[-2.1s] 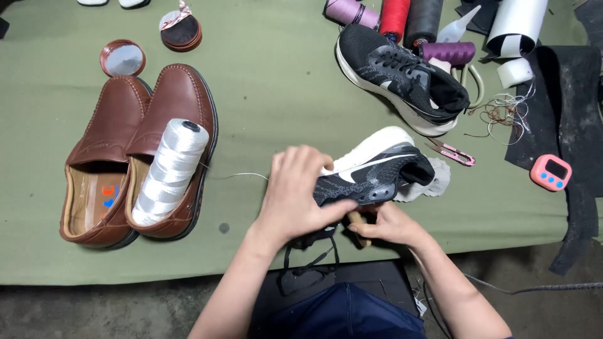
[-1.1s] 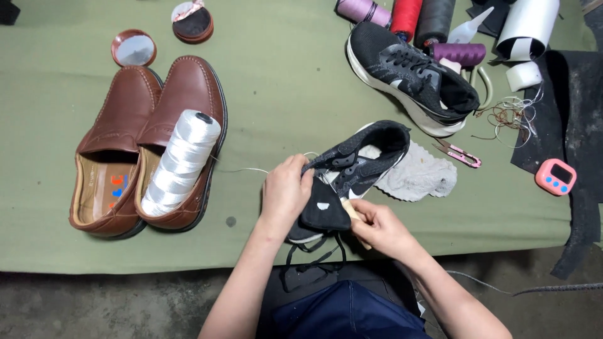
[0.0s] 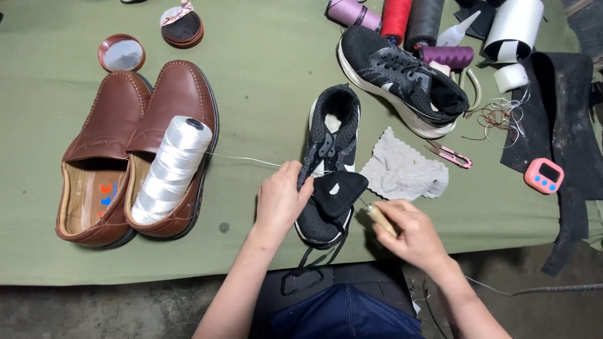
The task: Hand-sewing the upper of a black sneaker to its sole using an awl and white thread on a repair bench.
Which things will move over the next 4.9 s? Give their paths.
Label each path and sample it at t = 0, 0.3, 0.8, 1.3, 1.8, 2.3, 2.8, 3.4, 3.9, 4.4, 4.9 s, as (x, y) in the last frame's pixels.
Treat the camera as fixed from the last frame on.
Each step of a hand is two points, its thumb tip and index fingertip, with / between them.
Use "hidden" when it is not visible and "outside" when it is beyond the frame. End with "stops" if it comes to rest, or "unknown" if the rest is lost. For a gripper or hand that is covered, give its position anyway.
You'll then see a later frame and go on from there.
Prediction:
black sneaker with white sole: (330, 165) (332, 163) (332, 165) (330, 168) (331, 169) (330, 168) (330, 166) (330, 166) (335, 168) (371, 165) (380, 163)
wooden-handled awl: (379, 218) (405, 187) (423, 199) stops
white thread strand: (253, 159) (257, 159) (259, 159) (261, 159) (261, 161) (261, 163) (261, 162) (275, 175) (253, 173) (268, 173) (279, 183)
left hand: (308, 182)/(299, 175) (339, 193)/(338, 162) (336, 216)/(333, 203) (348, 225)/(338, 202) (345, 224)/(339, 201) (344, 222)/(339, 201) (307, 197)/(305, 196) (246, 172)/(263, 176) (128, 191)/(140, 201) (147, 195)/(146, 201) (331, 204)/(324, 197)
right hand: (376, 229)/(374, 207) (403, 195)/(407, 170) (340, 177)/(341, 176) (335, 159)/(332, 168) (340, 173)/(347, 182) (333, 179)/(338, 177) (331, 172)/(336, 172) (364, 143)/(357, 147) (364, 152)/(363, 155) (388, 155)/(385, 136) (392, 157)/(391, 141)

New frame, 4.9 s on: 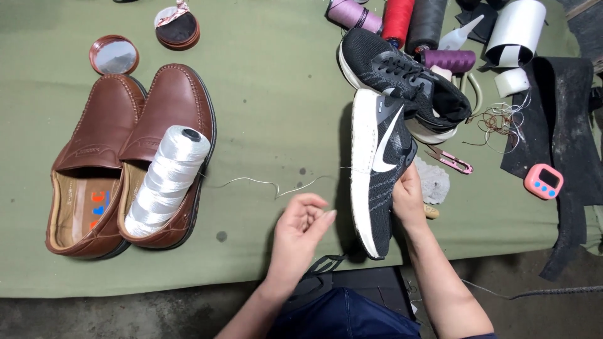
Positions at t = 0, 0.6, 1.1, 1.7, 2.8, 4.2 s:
black sneaker with white sole: (381, 169) (374, 163) (367, 148) (355, 156) (327, 181) (323, 181)
white thread strand: (278, 191) (257, 180) (261, 176) (252, 175) (257, 174) (285, 180)
left hand: (331, 215)/(324, 207) (346, 152)/(341, 154) (358, 153)/(350, 156) (334, 146)/(328, 147) (295, 177)/(306, 169) (277, 149)/(280, 156)
right hand: (393, 163)/(392, 147) (380, 164)/(384, 143) (356, 164)/(356, 153) (354, 167)/(352, 167) (363, 191)/(360, 196) (364, 193)/(362, 195)

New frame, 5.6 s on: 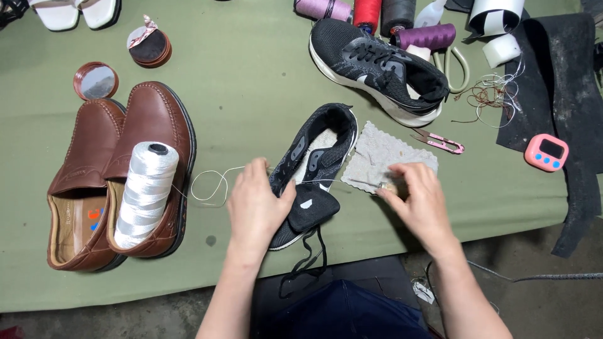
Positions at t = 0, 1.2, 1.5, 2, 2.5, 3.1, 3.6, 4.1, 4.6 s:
wooden-handled awl: (388, 190) (353, 221) (340, 183) (324, 188) (328, 178) (315, 163) (311, 185) stops
left hand: (292, 187)/(267, 167) (280, 185)/(265, 170) (277, 184)/(267, 165) (278, 180)/(266, 166) (298, 230)/(314, 201) (292, 205)/(283, 180) (274, 202)/(270, 170) (275, 203)/(274, 171) (276, 197)/(284, 181)
right hand: (381, 192)/(390, 169) (366, 233)/(356, 212) (348, 194)/(340, 179) (331, 205)/(325, 192) (337, 190)/(332, 172) (324, 171)/(316, 157) (323, 195)/(317, 182) stops

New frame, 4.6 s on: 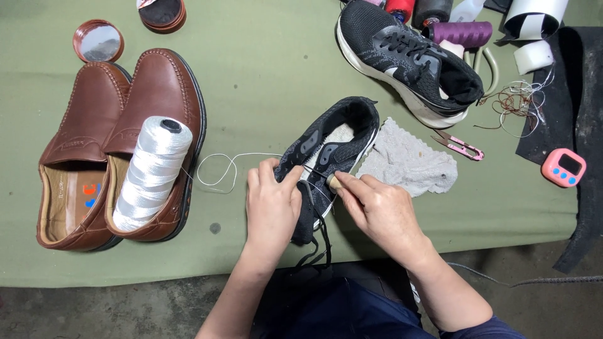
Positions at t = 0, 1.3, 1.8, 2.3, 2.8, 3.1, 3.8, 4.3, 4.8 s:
black sneaker with white sole: (323, 166) (325, 167) (325, 166) (323, 165) (323, 165) (322, 165) (325, 164) (340, 175) (343, 174)
wooden-handled awl: (334, 182) (342, 183) (336, 183) (335, 180) (333, 181) (331, 181) (314, 171) (354, 192) (364, 191)
left hand: (288, 188)/(298, 172) (293, 182)/(292, 183) (298, 176)/(292, 178) (293, 171)/(291, 175) (292, 170)/(291, 175) (293, 170)/(291, 176) (300, 178)/(299, 180) (289, 179)/(285, 142) (302, 154)/(302, 153)
right hand: (339, 191)/(337, 178) (349, 195)/(345, 181) (342, 193)/(337, 179) (343, 192)/(338, 177) (340, 192)/(335, 178) (337, 191)/(332, 178) (320, 179)/(316, 164) (354, 196)/(351, 183) (364, 197)/(360, 184)

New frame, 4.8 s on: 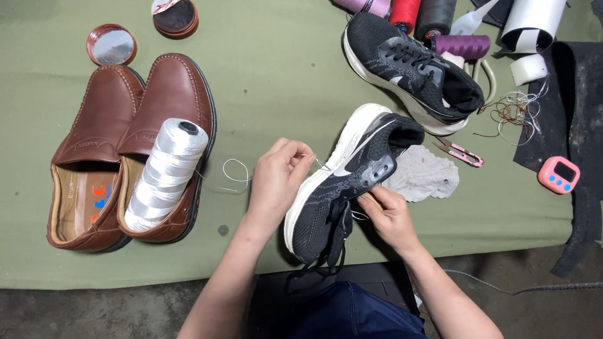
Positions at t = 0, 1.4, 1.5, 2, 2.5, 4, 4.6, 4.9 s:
black sneaker with white sole: (347, 179) (348, 171) (348, 171) (351, 172) (365, 177) (364, 196) stops
wooden-handled awl: (367, 196) (359, 190) (360, 189) (361, 194) (377, 205) (382, 220) (392, 228) (387, 222)
white thread strand: (243, 172) (244, 176) (244, 175) (243, 176) (242, 175) (250, 182) stops
left hand: (312, 158)/(312, 157) (292, 158)/(293, 159) (293, 158)/(293, 159) (294, 158)/(296, 160) (300, 162)/(299, 162) (345, 186)/(329, 186) (341, 189)/(325, 199) (339, 188)/(325, 199)
right hand: (368, 202)/(364, 188) (357, 188)/(346, 179) (358, 189)/(347, 179) (362, 196)/(353, 182) (378, 211)/(372, 192) (387, 230)/(384, 209) (400, 244)/(392, 224) (394, 234)/(388, 215)

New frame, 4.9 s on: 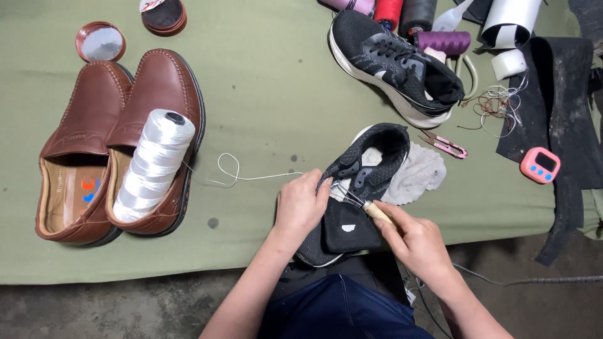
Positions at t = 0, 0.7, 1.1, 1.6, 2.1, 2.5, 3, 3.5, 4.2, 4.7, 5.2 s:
wooden-handled awl: (375, 212) (388, 207) (426, 185) (417, 172) stops
white thread strand: (243, 176) (256, 179) (256, 180) (256, 178) (256, 179) (257, 178) (258, 179) (257, 179) (258, 174) (258, 170) (261, 167)
right hand: (381, 223)/(376, 205) (396, 222)/(394, 201) (424, 196)/(430, 178) (341, 188)/(346, 185) (340, 192)/(346, 182) (348, 187)/(357, 190) (336, 182)/(345, 186) (338, 186)/(344, 186) (339, 183)/(345, 182) (350, 181)/(352, 181) (345, 176)/(349, 179)

